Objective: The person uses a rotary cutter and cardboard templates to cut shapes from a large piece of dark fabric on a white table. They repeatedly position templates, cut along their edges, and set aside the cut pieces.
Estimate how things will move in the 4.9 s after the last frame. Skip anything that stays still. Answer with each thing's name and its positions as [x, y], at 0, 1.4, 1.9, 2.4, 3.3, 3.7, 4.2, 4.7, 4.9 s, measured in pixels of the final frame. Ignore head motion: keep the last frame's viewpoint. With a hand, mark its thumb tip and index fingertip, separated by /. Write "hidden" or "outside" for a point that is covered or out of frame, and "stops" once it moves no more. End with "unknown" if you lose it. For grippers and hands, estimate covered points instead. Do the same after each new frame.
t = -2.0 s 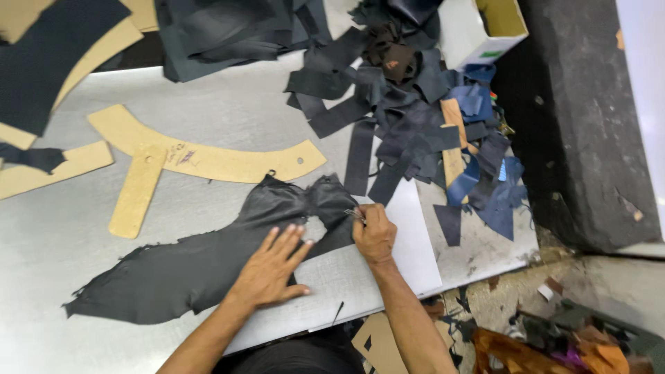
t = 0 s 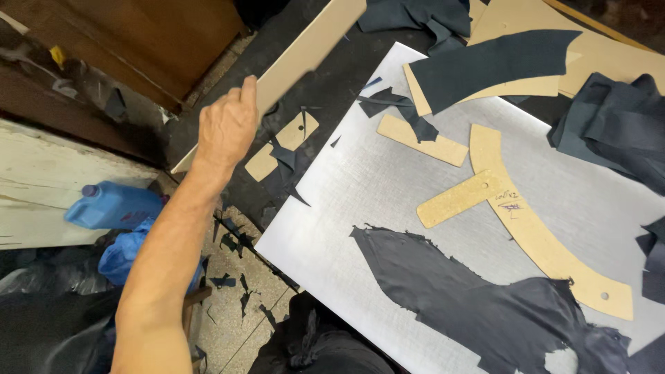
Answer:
short rectangular cardboard template with hole: [457, 199] [458, 221] [424, 254] [464, 315] [464, 320] [472, 328] [467, 330] [468, 328] [473, 326]
slim metal cutter: hidden outside outside outside [491, 367] [502, 334] [443, 308] [521, 351] [525, 352]
large wide cardboard pattern panel: [296, 60] hidden [323, 96] stops
left hand: [243, 103]/[244, 77] [417, 222]/[434, 211] [381, 257]/[400, 248] [461, 364]/[465, 320] [423, 318]/[428, 311] outside/[469, 347] outside/[457, 342] [485, 373]/[505, 334] [478, 361]/[511, 338]
right hand: [578, 341]/[582, 353] outside outside outside [486, 372]/[499, 351] [518, 358]/[516, 336] [459, 330]/[451, 305] [521, 373]/[527, 356] outside/[529, 359]

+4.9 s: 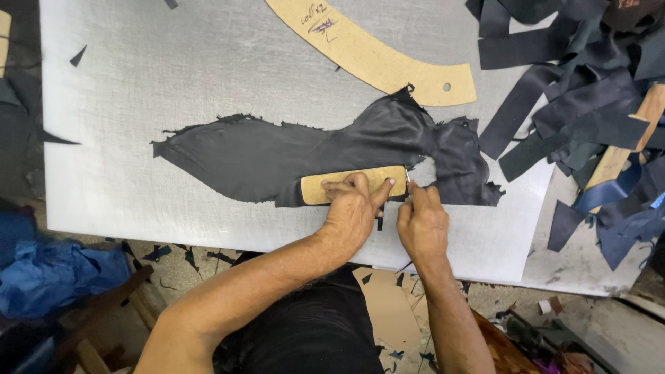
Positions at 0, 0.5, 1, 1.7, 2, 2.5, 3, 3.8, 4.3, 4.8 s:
short rectangular cardboard template with hole: [353, 185] [363, 189] [353, 186] [298, 148] [235, 136] [336, 144] [349, 152] [357, 149] stops
slim metal cutter: [408, 184] [317, 211] [316, 213] [388, 199] [394, 209] [489, 154] [444, 205] [486, 147] [346, 131] [383, 130]
rectangular dark fabric strip: hidden hidden hidden [343, 182] [356, 198] hidden hidden hidden hidden hidden
left hand: [367, 214]/[389, 178] [359, 179]/[373, 180] [351, 178]/[371, 179] [284, 159]/[280, 148] [234, 144]/[234, 133] [323, 163]/[335, 139] [373, 195]/[357, 156] [385, 194]/[369, 152] [389, 205]/[367, 157] [386, 203]/[366, 156]
right hand: [411, 207]/[413, 188] [316, 225]/[318, 207] [337, 229]/[323, 210] [390, 205]/[400, 188] [397, 207]/[404, 205] [482, 157]/[495, 148] [461, 206]/[459, 200] [479, 156]/[490, 137] [369, 147]/[353, 129] [415, 152]/[393, 125]

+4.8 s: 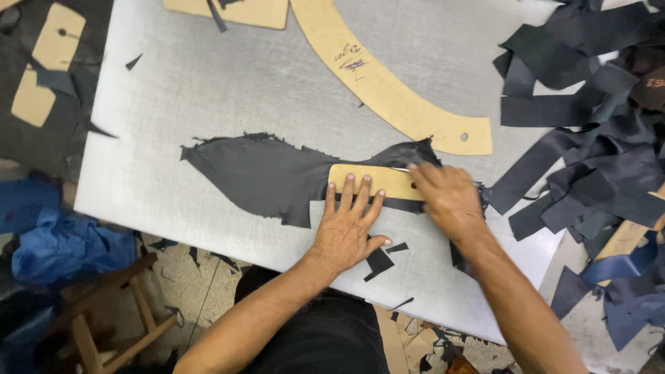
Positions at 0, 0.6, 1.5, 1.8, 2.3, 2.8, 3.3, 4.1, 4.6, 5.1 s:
short rectangular cardboard template with hole: [378, 182] [394, 176] [368, 177] [374, 180] [379, 178] [247, 257] [200, 180] [184, 169] [152, 159] [173, 166]
slim metal cutter: [403, 169] [437, 188] [333, 219] [342, 201] [450, 206] [450, 183] [313, 240] [274, 243] [290, 229] [230, 153]
rectangular dark fabric strip: hidden hidden hidden hidden hidden [394, 184] [447, 166] stops
left hand: [392, 242]/[381, 191] [404, 216]/[425, 180] [400, 185]/[398, 180] [396, 184]/[397, 183] [369, 183]/[399, 168] [253, 246]/[273, 234] [243, 204]/[260, 191] [206, 173]/[210, 161] [218, 197]/[223, 179] [237, 238]/[249, 195]
right hand: [430, 197]/[413, 167] [440, 216]/[443, 196] [338, 238]/[336, 215] [362, 217]/[348, 198] [473, 226]/[462, 206] [446, 196]/[464, 189] [318, 238]/[318, 222] [275, 233]/[293, 215] [286, 231]/[298, 210] [244, 177]/[239, 152]

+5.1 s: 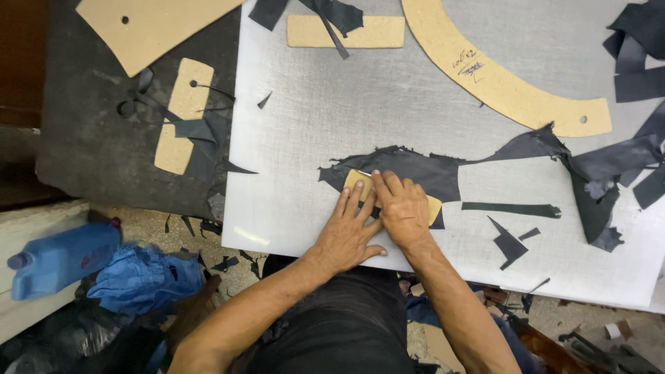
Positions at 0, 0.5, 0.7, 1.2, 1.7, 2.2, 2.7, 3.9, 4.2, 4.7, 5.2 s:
short rectangular cardboard template with hole: [393, 198] [387, 203] [389, 202] [399, 206] [397, 204] [392, 202] [350, 78] stops
slim metal cutter: [367, 175] [437, 224] [435, 226] [360, 208] [350, 218] [423, 223] [416, 216] [490, 203] [506, 201] [474, 228] [481, 211]
long thin dark fabric offcut: [511, 209] [511, 209] [511, 209] [511, 209] [511, 209] [511, 209] [511, 209] [511, 209] [511, 209] [511, 209] [493, 204]
left hand: [388, 254]/[388, 211] [400, 241]/[422, 205] [402, 236]/[428, 208] [404, 197]/[395, 189] [401, 197]/[398, 192] [375, 183]/[407, 193] [378, 170]/[391, 150] [418, 190]/[404, 147] [438, 217]/[437, 170] [381, 185]/[383, 148] [413, 171]/[409, 148]
right hand: [382, 195]/[378, 173] [436, 241]/[443, 225] [428, 247]/[435, 230] [356, 221]/[359, 205] [367, 237]/[360, 216] [443, 236]/[427, 216] [413, 216]/[420, 220] [597, 158]/[606, 165] [489, 202]/[492, 204] [471, 235]/[480, 229] [473, 211]/[495, 201]

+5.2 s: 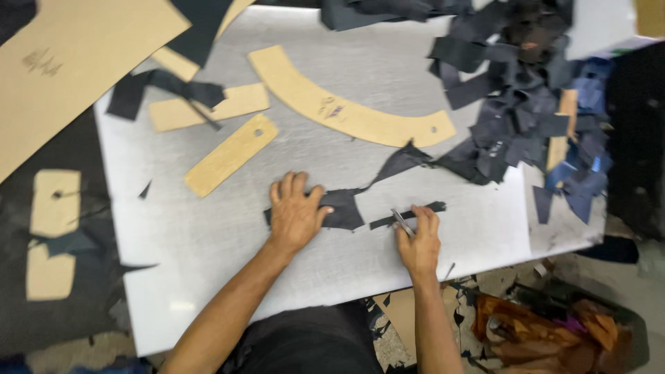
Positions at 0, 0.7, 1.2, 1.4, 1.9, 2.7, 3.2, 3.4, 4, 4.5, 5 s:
large irregular piece of dark fabric: [341, 206] [363, 165] [353, 196] [329, 211] [339, 214] hidden hidden hidden hidden hidden hidden
slim metal cutter: [403, 222] [394, 255] [418, 227] [418, 170] [508, 139] [484, 137] [493, 152] [491, 138] [457, 27] [557, 88] [548, 59]
curved cardboard template: [343, 114] [343, 114] [343, 114] [343, 114] [343, 114] [343, 114] [343, 114] [378, 103] [358, 91] [356, 81] [370, 71]
rectangular dark fabric strip: [470, 154] [470, 154] [470, 154] [470, 154] hidden hidden hidden hidden outside [464, 15] [464, 15]
left hand: [331, 210]/[320, 190] [290, 167]/[293, 166] [368, 207]/[373, 177] [352, 236]/[353, 216] [292, 198]/[251, 182] [476, 204]/[474, 204] [381, 116]/[388, 77] [382, 119]/[387, 82] [365, 95]/[350, 76] [363, 88]/[346, 73] [380, 66]/[360, 57]
right hand: [396, 225]/[411, 209] [406, 250]/[391, 226] [428, 221]/[414, 203] [423, 180]/[421, 162] [503, 146]/[506, 142] [496, 145]/[491, 138] [490, 161]/[502, 148] [495, 142]/[498, 139] [462, 34]/outside [567, 91]/[580, 79] [550, 57]/[558, 46]

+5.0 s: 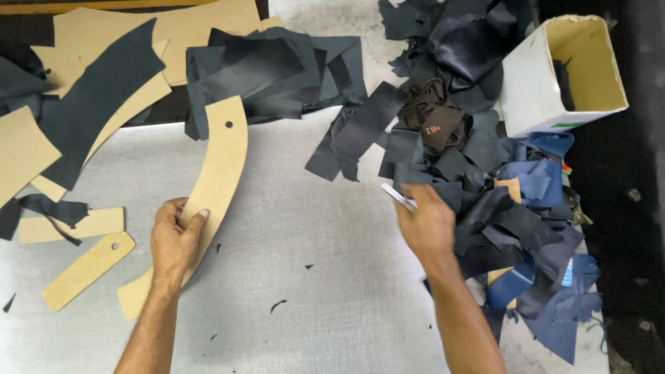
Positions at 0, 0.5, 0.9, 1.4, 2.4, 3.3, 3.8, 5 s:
slim metal cutter: [398, 197] [368, 128] [514, 204] [416, 297] [335, 197] [315, 13] [413, 173] [305, 140]
curved cardboard template: [206, 213] [210, 225] [216, 218] [200, 226] [240, 267] stops
rectangular dark fabric strip: [369, 121] [369, 121] [369, 121] [369, 121] [369, 121] [369, 121] [369, 121] [266, 178]
rectangular dark fabric strip: hidden hidden hidden [432, 251] [285, 235] [243, 64] stops
left hand: [205, 212]/[190, 202] [206, 231]/[191, 220] [213, 228]/[198, 218] [189, 258]/[175, 254] [266, 239]/[269, 230] [198, 81]/[188, 72] [322, 161]/[304, 152] [239, 196]/[229, 186]
right hand: [399, 196]/[407, 184] [387, 130]/[386, 132] [519, 210]/[524, 199] [429, 295]/[429, 286] [322, 209]/[322, 201] [302, 41]/[306, 32] [389, 174]/[388, 169] [305, 155]/[317, 151]

